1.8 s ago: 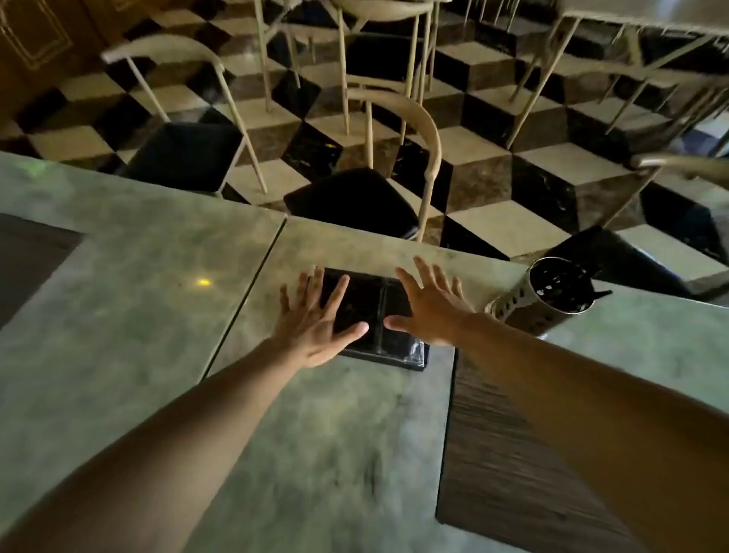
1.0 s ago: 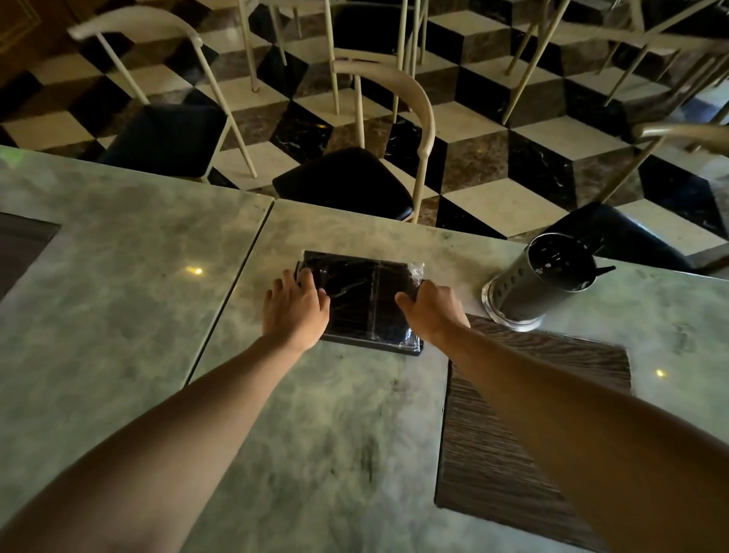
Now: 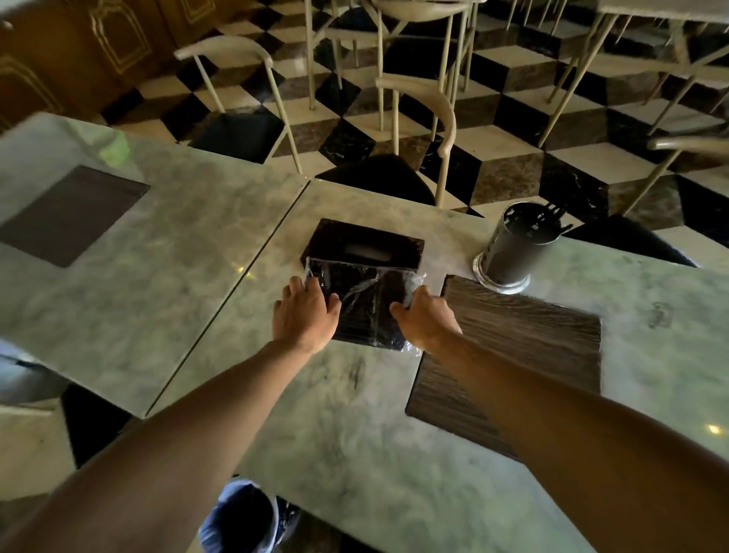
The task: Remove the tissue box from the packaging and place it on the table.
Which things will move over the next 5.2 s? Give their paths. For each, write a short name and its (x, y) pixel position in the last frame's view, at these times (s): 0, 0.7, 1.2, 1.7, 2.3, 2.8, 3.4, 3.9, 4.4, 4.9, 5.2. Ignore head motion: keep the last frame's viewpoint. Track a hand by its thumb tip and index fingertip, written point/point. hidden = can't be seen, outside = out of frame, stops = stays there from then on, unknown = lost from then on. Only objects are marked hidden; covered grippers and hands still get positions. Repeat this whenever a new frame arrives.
clear plastic packet of black chopsticks: (362, 304) (355, 349) (356, 348) (353, 350) (361, 348) (360, 349) (356, 348) (354, 345) (352, 345) stops
left hand: (333, 293)/(314, 285) (340, 349)/(314, 337) (361, 337)/(353, 302) (361, 342)/(355, 314) (360, 340)/(355, 315) (367, 337)/(357, 307) (388, 343)/(373, 311) (394, 375)/(377, 315) (392, 380)/(375, 317) (394, 377)/(383, 315) (393, 375)/(381, 314)
right hand: (396, 302)/(414, 302) (388, 346)/(406, 346) (365, 330)/(381, 338) (366, 338)/(378, 345) (448, 338)/(460, 360) (455, 308)/(452, 316) (419, 346)/(410, 348) (403, 353)/(397, 332) (390, 355)/(391, 330) (392, 343)/(384, 324) (390, 340)/(386, 314)

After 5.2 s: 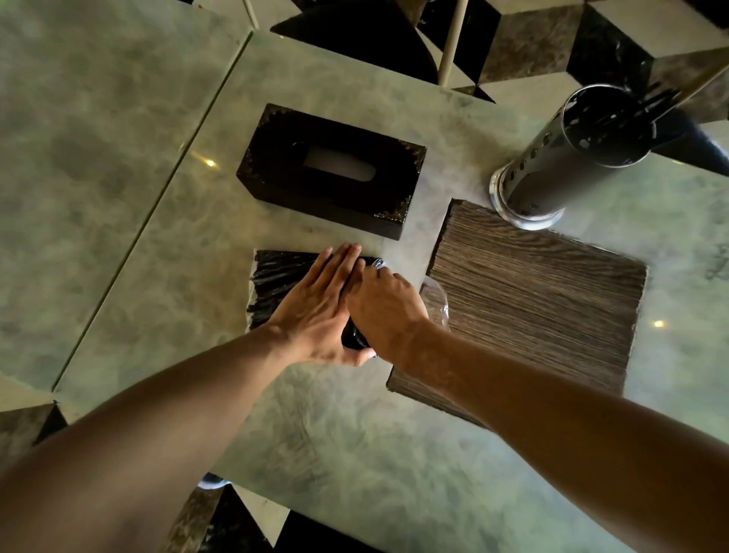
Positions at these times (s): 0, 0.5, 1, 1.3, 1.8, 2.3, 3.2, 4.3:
right hand: (371, 301)/(365, 263) (368, 298)/(359, 273) (368, 301)/(363, 280) (377, 290)/(368, 282) (369, 288)/(361, 272) (394, 298)/(388, 288) (399, 310)/(397, 285) (417, 307)/(422, 291)

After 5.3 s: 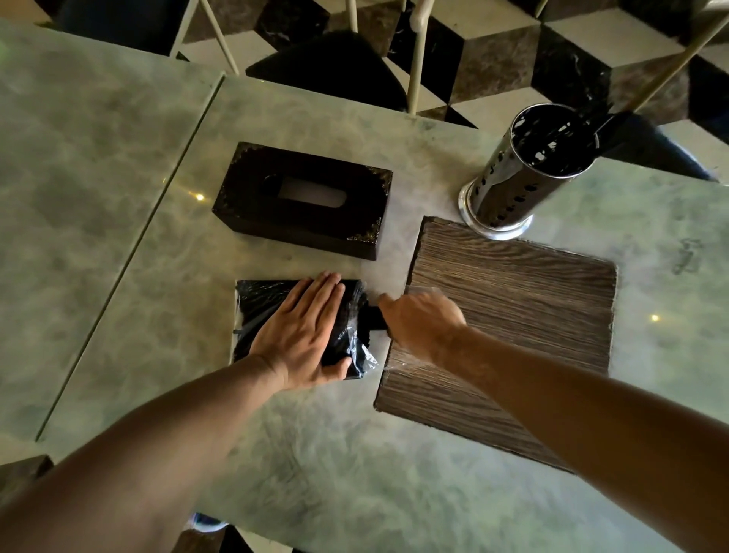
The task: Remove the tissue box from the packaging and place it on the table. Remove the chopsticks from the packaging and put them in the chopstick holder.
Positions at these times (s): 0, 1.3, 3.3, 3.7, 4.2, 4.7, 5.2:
clear plastic packet of black chopsticks: (302, 327) (311, 348) (301, 333) (301, 333) (307, 328) (301, 330) (303, 325)
bunch of black chopsticks: (379, 318) (486, 292) hidden hidden hidden hidden hidden
left hand: (347, 353)/(333, 284) (373, 320)/(364, 256) (363, 190)/(348, 156) (366, 197)/(350, 151) (347, 390)/(326, 287) (354, 388)/(323, 301) (353, 371)/(324, 282)
right hand: (394, 317)/(381, 294) (520, 307)/(522, 299) (553, 139)/(552, 122) (536, 98)/(528, 98) (398, 330)/(391, 310) (371, 336)/(366, 312) (342, 334)/(352, 297)

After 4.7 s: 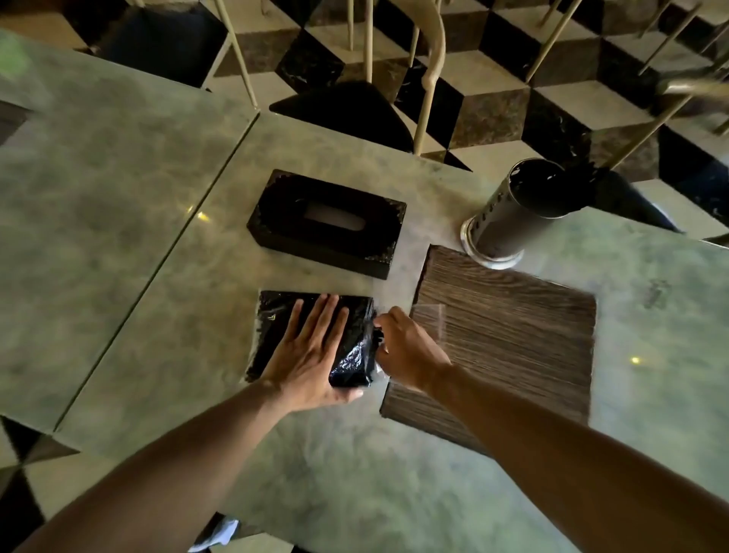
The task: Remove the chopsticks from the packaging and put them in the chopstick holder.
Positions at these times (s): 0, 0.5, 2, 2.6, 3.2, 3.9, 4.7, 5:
bunch of black chopsticks: hidden hidden hidden hidden (378, 323) (369, 318) (395, 325) (391, 325)
left hand: (362, 392)/(337, 312) (362, 376)/(339, 295) (372, 365)/(352, 290) (366, 358)/(351, 292) stops
right hand: (380, 345)/(376, 323) (356, 341)/(365, 309) (372, 323)/(369, 321) (381, 329)/(382, 326) (398, 327)/(397, 317) (402, 332)/(391, 305) (423, 327)/(418, 307) (422, 332)/(414, 306)

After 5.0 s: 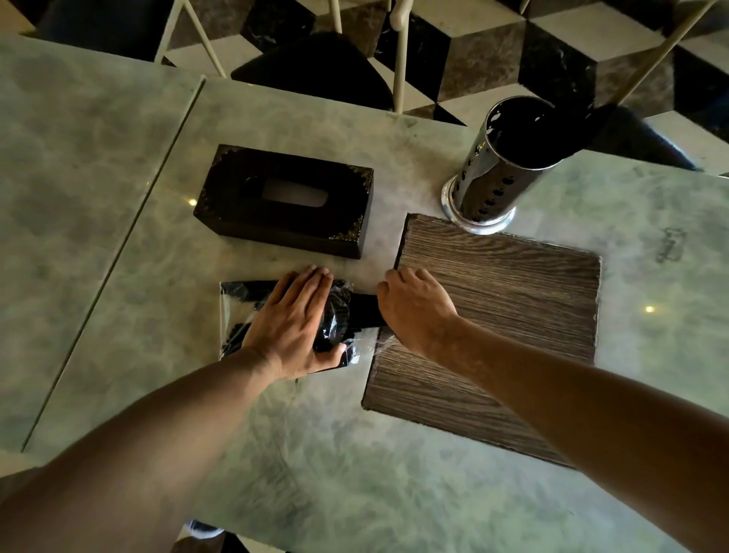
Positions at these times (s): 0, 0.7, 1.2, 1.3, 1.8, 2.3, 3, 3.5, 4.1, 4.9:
bunch of black chopsticks: (367, 310) (360, 309) (396, 307) (410, 305) (415, 282) (484, 205) hidden hidden hidden hidden
left hand: (340, 344)/(320, 276) (340, 341)/(320, 278) (340, 344)/(322, 280) (341, 344)/(322, 280) (344, 348)/(316, 281) (384, 259)/(359, 158) (493, 155)/(470, 39) (414, 184)/(386, 100) (383, 211)/(352, 139) (328, 374)/(304, 304)
right hand: (402, 315)/(391, 286) (385, 303)/(377, 291) (422, 313)/(417, 290) (439, 316)/(436, 292) (447, 292)/(441, 272) (537, 218)/(529, 187) (625, 116)/(624, 92) (529, 132)/(535, 116) (518, 136)/(518, 127) (379, 321)/(377, 310)

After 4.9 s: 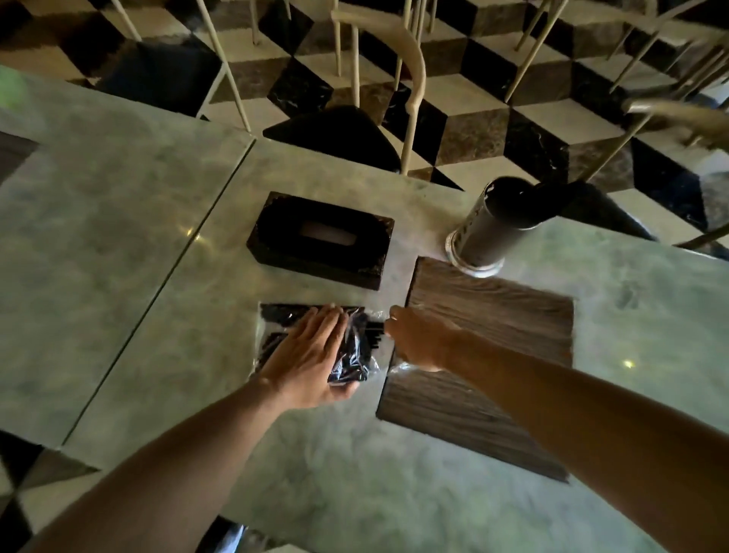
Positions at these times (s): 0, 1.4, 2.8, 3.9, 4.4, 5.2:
bunch of black chopsticks: hidden hidden (364, 333) (383, 334) (384, 334) (430, 335)
left hand: (353, 383)/(333, 323) (360, 367)/(348, 308) stops
right hand: (397, 340)/(395, 332) (361, 328)/(362, 329) (385, 347)/(374, 316) (407, 324)/(399, 311) (397, 336)/(393, 323) (442, 332)/(431, 320)

